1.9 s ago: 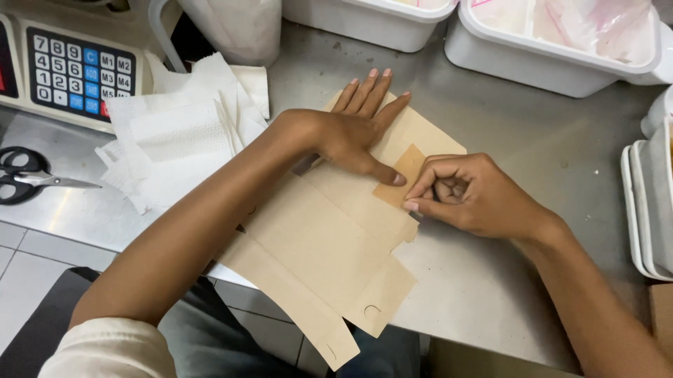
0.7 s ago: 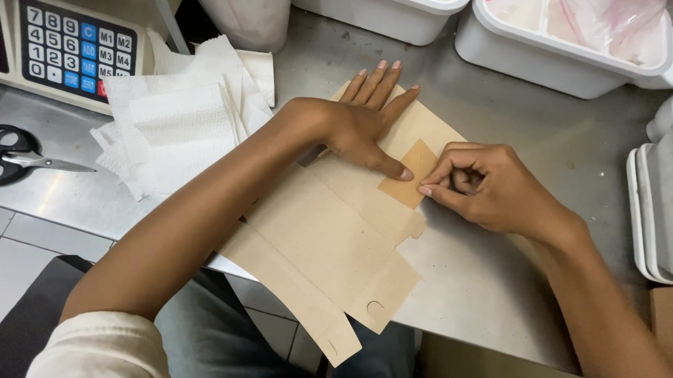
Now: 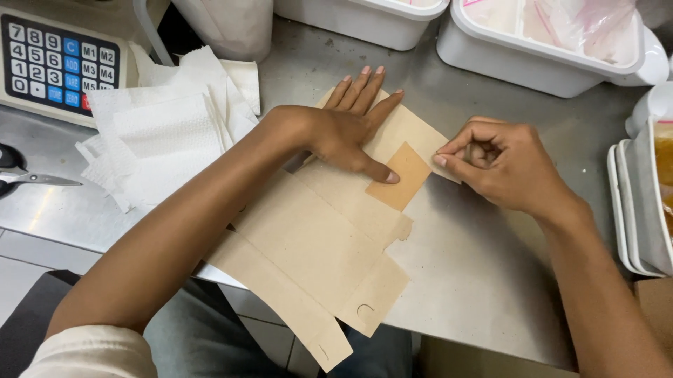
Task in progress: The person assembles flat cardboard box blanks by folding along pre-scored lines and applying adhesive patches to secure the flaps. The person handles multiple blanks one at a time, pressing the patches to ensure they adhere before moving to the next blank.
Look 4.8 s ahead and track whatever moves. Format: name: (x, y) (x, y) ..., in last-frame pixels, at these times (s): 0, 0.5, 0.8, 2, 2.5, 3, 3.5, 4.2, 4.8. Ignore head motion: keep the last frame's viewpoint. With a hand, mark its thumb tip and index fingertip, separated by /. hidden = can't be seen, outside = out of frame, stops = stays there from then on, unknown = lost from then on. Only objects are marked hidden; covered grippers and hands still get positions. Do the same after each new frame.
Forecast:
flat brown cardboard box blank: (329, 209) (328, 211) (328, 211) (328, 207) (328, 207) (328, 208) (330, 209) (314, 213) (378, 251)
left hand: (397, 184)/(402, 90) (396, 186)/(401, 90) (396, 187)/(401, 90) (397, 186)/(402, 90) (397, 185)/(402, 91) (397, 186)/(402, 90) (411, 193)/(402, 93) (411, 207)/(388, 161) (445, 292)/(469, 300)
right hand: (439, 158)/(444, 162) (430, 168)/(432, 174) (421, 177)/(427, 182) (437, 160)/(441, 166) (427, 173)/(431, 177) (409, 193)/(414, 195) (404, 211)/(403, 206) (478, 116)/(481, 112) (492, 113)/(484, 109)

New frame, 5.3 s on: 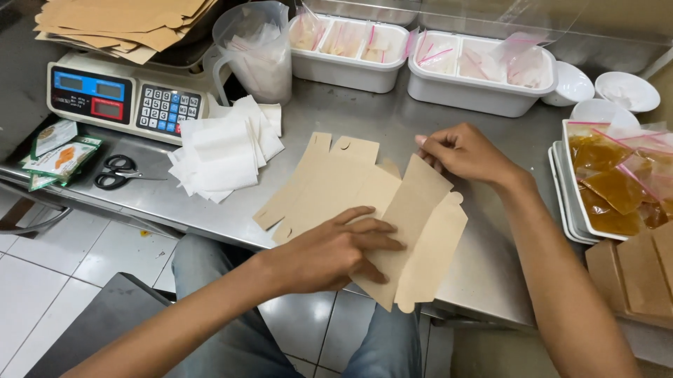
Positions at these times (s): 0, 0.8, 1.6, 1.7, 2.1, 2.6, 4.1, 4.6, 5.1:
flat brown cardboard box blank: (357, 205) (362, 185) (336, 167) stops
left hand: (361, 273)/(383, 282) (305, 202)/(327, 209) (343, 224)/(351, 206) (343, 224)/(353, 205) (334, 220)/(348, 200) stops
right hand: (422, 145)/(419, 162) (390, 204)/(402, 219) (377, 195)/(394, 201) (373, 201)/(394, 204) (366, 207)/(386, 214) (361, 224)/(390, 230) (359, 223)/(393, 231) (354, 241)/(392, 235) (371, 200)/(399, 215)

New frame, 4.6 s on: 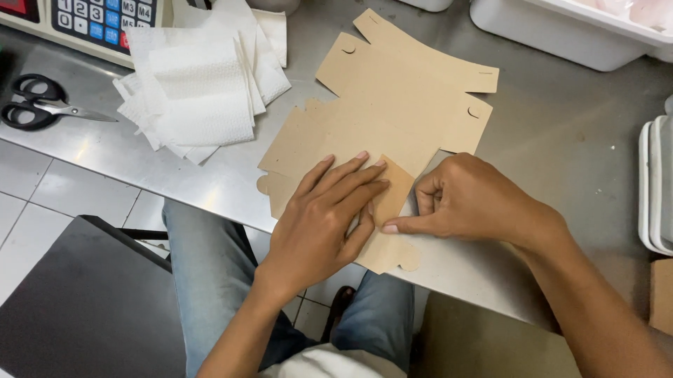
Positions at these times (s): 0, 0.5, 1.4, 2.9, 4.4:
right hand: (386, 232)/(439, 232) (413, 180)/(450, 205) (392, 218)/(429, 233) (413, 179)/(447, 214) (404, 196)/(440, 229)

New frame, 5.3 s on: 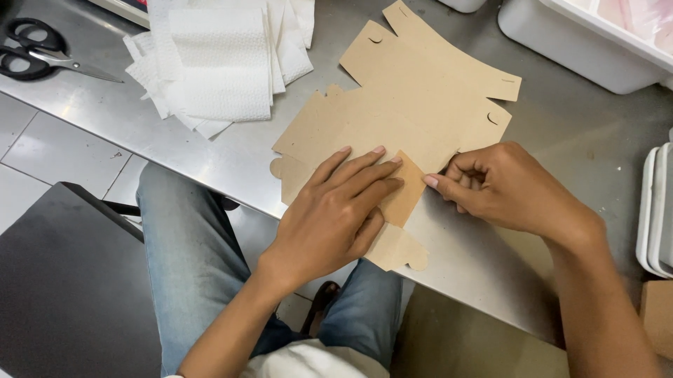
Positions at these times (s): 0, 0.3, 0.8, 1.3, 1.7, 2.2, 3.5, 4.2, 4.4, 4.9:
flat brown cardboard box blank: (393, 122) (393, 122) (393, 122) (394, 123) (395, 122) (393, 122) (394, 133) (392, 139) (417, 155) (443, 170)
left hand: (377, 204)/(400, 182) (377, 205)/(399, 182) (379, 205)/(398, 182) (377, 204)/(397, 184) (379, 204)/(401, 182) (378, 205)/(398, 181) (371, 200)/(385, 200) (374, 265)/(363, 219) (334, 247)/(305, 205) (418, 249)/(416, 176)
right hand: (428, 181)/(462, 208) (427, 187)/(464, 210) (413, 208)/(446, 231) (398, 231)/(450, 237) (435, 180)/(470, 203) (425, 192)/(467, 209) (432, 206)/(399, 146) (428, 188)/(446, 192) (481, 156)/(518, 175) (504, 97)/(492, 102)

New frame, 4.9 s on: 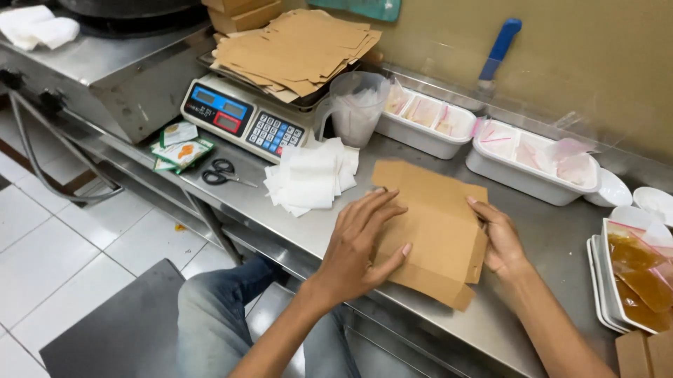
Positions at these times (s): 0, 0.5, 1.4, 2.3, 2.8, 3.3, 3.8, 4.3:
flat brown cardboard box blank: (429, 231) (415, 243) (407, 237) (404, 245) stops
left hand: (408, 246)/(404, 211) (401, 265)/(407, 234) (455, 201)/(460, 182) (443, 222)/(447, 172) (444, 211)/(445, 179) stops
right hand: (468, 201)/(462, 204) (461, 212)/(457, 216) (467, 207)/(449, 224) (454, 213)/(462, 189) (445, 228)/(459, 189) (445, 238)/(460, 186) (444, 241)/(459, 186) (453, 210)/(458, 190)

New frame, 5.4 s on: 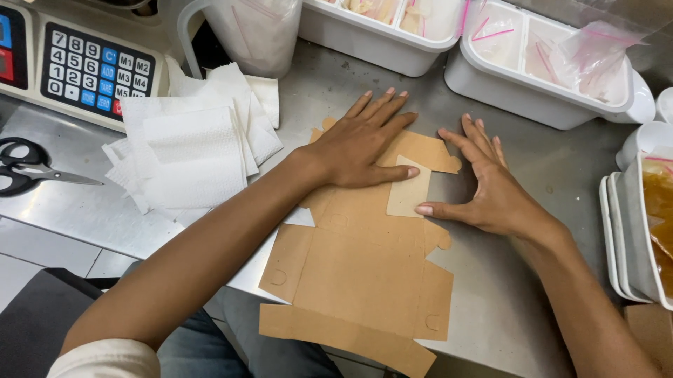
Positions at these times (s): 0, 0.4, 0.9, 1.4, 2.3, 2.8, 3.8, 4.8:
right hand: (422, 212)/(436, 131) (420, 215)/(437, 129) (430, 176)/(433, 136) (423, 205)/(433, 134) (431, 168)/(432, 136) (427, 183)/(432, 135) (421, 217)/(431, 134) (423, 193)/(431, 134)

